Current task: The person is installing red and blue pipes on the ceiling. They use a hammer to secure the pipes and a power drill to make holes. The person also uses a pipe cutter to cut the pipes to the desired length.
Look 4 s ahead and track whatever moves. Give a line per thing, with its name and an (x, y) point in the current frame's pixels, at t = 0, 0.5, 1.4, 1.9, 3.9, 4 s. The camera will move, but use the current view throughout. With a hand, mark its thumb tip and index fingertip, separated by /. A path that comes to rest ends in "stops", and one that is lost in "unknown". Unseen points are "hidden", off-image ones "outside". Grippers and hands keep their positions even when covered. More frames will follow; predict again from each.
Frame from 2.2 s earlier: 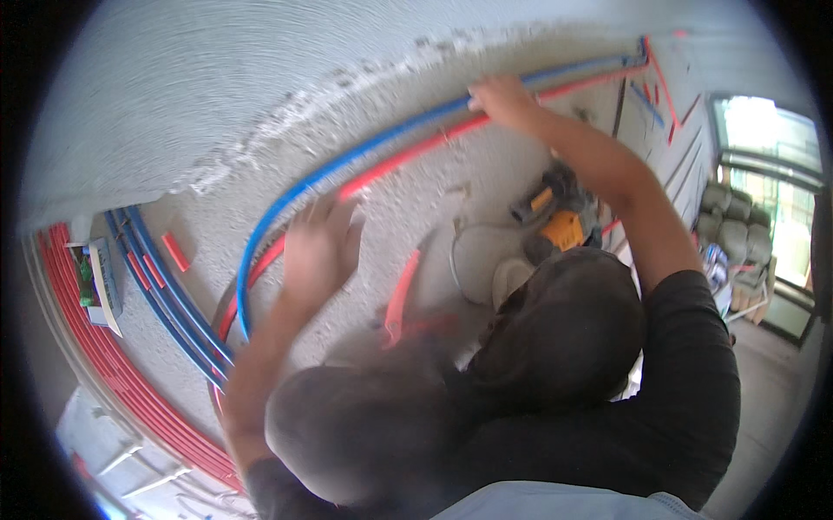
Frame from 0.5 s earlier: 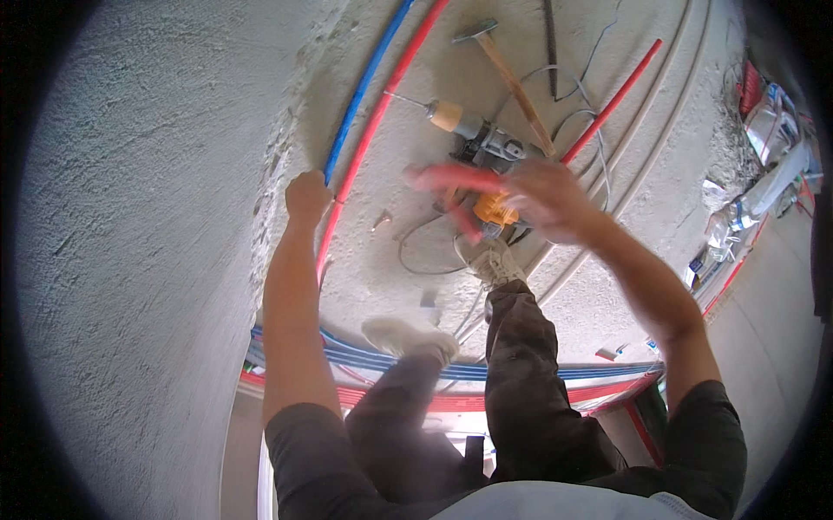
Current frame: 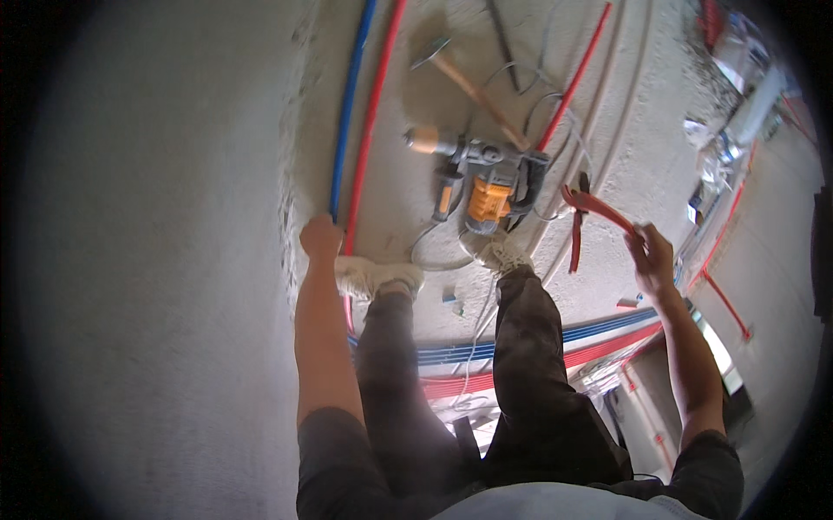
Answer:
long blue pipe: (336, 188) (329, 201) (329, 112) (319, 238) outside outside
red pipe cutter: (588, 208) (713, 168) outside outside outside outside
left hand: (334, 228)/(327, 227) (335, 243)/(326, 244) outside outside outside outside
right hand: (632, 240)/(635, 237) (758, 207)/(755, 212) outside outside outside outside

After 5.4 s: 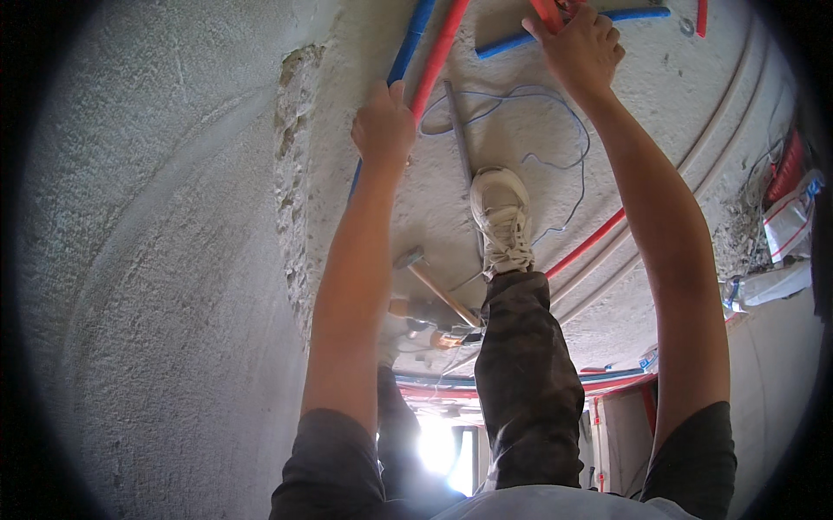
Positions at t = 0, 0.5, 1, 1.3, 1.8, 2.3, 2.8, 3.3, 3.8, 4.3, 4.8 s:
long blue pipe: (358, 175) (362, 173) (398, 71) (409, 38) (360, 191) stops
red pipe cutter: (549, 12) (541, 30) stops
wooden-handled hammer: (436, 286) (436, 286) (436, 286) (436, 286) (436, 286) (436, 286) (439, 269) (448, 207) (386, 352) (399, 367) (423, 359)
left hand: (400, 85)/(390, 97) (402, 84)/(390, 96) (404, 92)/(388, 98) (416, 62)/(397, 70) (388, 289)/(375, 284) (347, 374)/(344, 373) (404, 419)/(403, 421) (428, 369)/(429, 368) (414, 359)/(410, 360) (405, 363)/(400, 365) (381, 321)/(377, 317)
right hand: (534, 23)/(581, 10) (480, 28)/outside (516, 67)/(516, 46) (550, 154)/(550, 143) (534, 205)/(532, 188) (570, 362)/(578, 352) (443, 263)/(449, 246) (465, 192)/(459, 184) (392, 344)/(380, 344) (405, 357)/(409, 353) (439, 350)/(444, 342)

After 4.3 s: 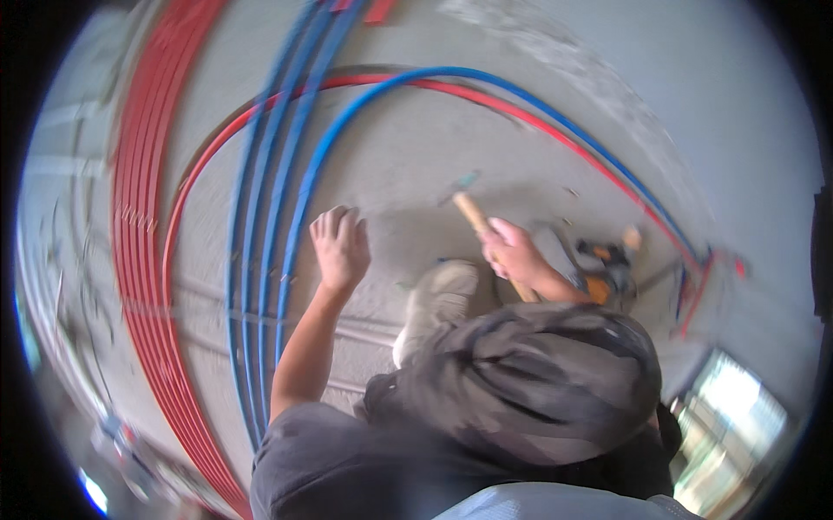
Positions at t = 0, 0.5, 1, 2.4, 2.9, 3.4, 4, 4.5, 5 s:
long blue pipe: (534, 101) (534, 101) (534, 101) (523, 126) (527, 129) (527, 129) (542, 131) (556, 143) (548, 138)
wooden-handled hammer: (482, 227) (525, 277) (549, 236) (400, 129) (547, 193) (610, 227) (618, 220) (640, 177) (618, 167)
left hand: (362, 223)/(359, 210) (549, 193)/(567, 192) (411, 119)/(416, 109) (325, 124)/(303, 130) (445, 116)/(452, 117) (586, 119)/(591, 119) (584, 126)/(592, 128) (581, 140)/(595, 108) (565, 135)/(574, 127)
right hand: (482, 234)/(482, 241) (510, 294)/(517, 296) (526, 261)/(524, 265) (379, 132)/(379, 145) (521, 200)/(515, 206) (585, 227)/(579, 226) (593, 225)/(590, 224) (616, 188)/(628, 179) (599, 178)/(610, 169)

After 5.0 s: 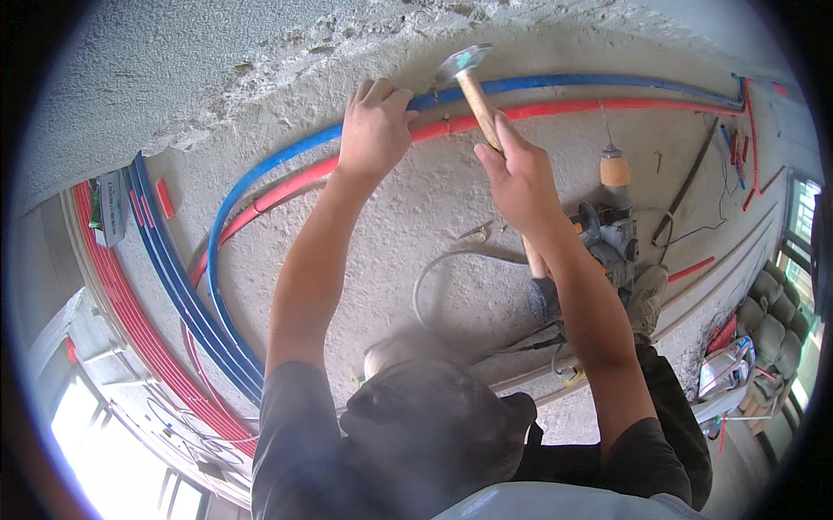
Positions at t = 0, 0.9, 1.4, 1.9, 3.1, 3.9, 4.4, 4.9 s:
long blue pipe: (436, 97) (437, 98) (439, 97) (440, 95) (515, 69) (515, 69) (632, 58) (534, 67)
wooden-handled hammer: (485, 117) (498, 132) (487, 113) (484, 96) (683, 288) (685, 149) (685, 153) (705, 123)
left hand: (410, 113)/(410, 92) (408, 111)/(410, 94) (410, 111)/(412, 95) (411, 112)/(412, 98) (418, 173)/(423, 166) (675, 77)/(670, 72) (669, 79)/(669, 76) (678, 74)/(673, 74)
right hand: (479, 146)/(496, 111) (490, 165)/(506, 129) (480, 147)/(495, 99) (480, 134)/(498, 91) (675, 302)/(674, 307) (682, 153)/(675, 156) (682, 155)/(677, 158) (701, 141)/(706, 126)

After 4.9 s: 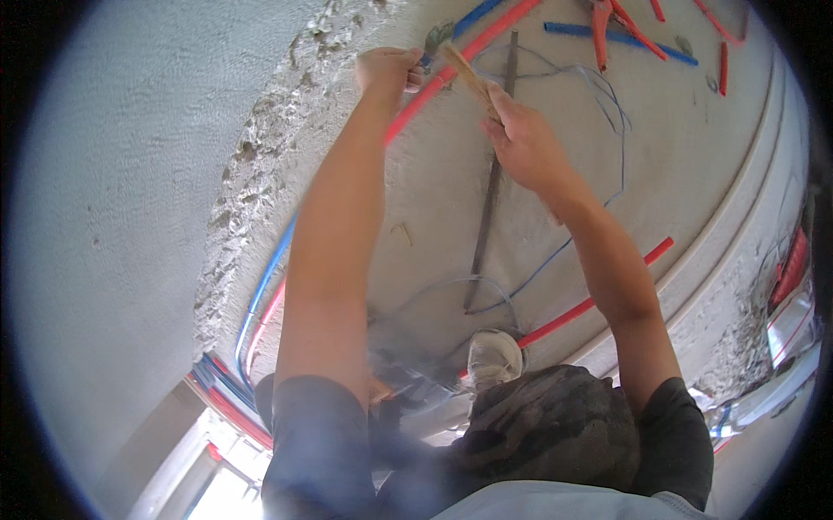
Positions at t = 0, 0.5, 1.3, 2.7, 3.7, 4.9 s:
long blue pipe: (289, 234) (325, 182) (361, 144) (330, 168) (330, 168) (250, 314)
wooden-handled hammer: (475, 86) (451, 77) (456, 81) (442, 90) (273, 393) (292, 388)
grey and orange power drill: (404, 370) (404, 370) (404, 370) (404, 370) (404, 370) (437, 313)
left hand: (420, 49)/(417, 58) (416, 44)/(418, 57) (408, 95)/(405, 93) (421, 245)/(424, 224) (297, 407)/(295, 404) (280, 402)/(281, 402)
right hand: (485, 121)/(486, 83) (478, 111)/(475, 65) (484, 120)/(485, 77) (470, 114)/(471, 82) (291, 368)/(279, 359) (487, 337)/(488, 328)

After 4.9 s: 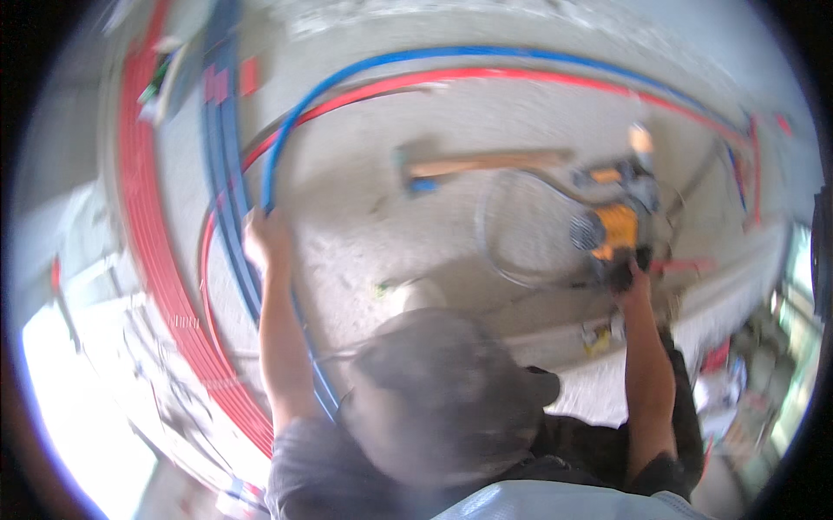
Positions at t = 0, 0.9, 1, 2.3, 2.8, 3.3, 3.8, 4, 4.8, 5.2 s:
long blue pipe: (429, 53) (303, 104) (304, 104) (243, 233) stops
grey and orange power drill: (625, 214) (612, 133) (584, 131) (159, 292) (167, 255) (193, 235) (192, 234) (190, 233) (192, 236) (200, 230)
left hand: (274, 211)/(266, 215) (290, 181)/(279, 182) (290, 180)/(280, 182) (253, 165)/(248, 133) (266, 152)/(266, 122) (295, 139)/(298, 124) (298, 145)/(303, 123) (291, 142)/(297, 113) (298, 148)/(298, 122) (304, 147)/(304, 124)
right hand: (631, 257)/(622, 254) (754, 204)/(746, 146) (749, 192)/(738, 131) (96, 250)/(99, 221) (112, 221)/(121, 168) (133, 228)/(140, 152) (138, 262)/(144, 188) (137, 251)/(146, 187) (134, 243)/(148, 191) (142, 244)/(160, 195)

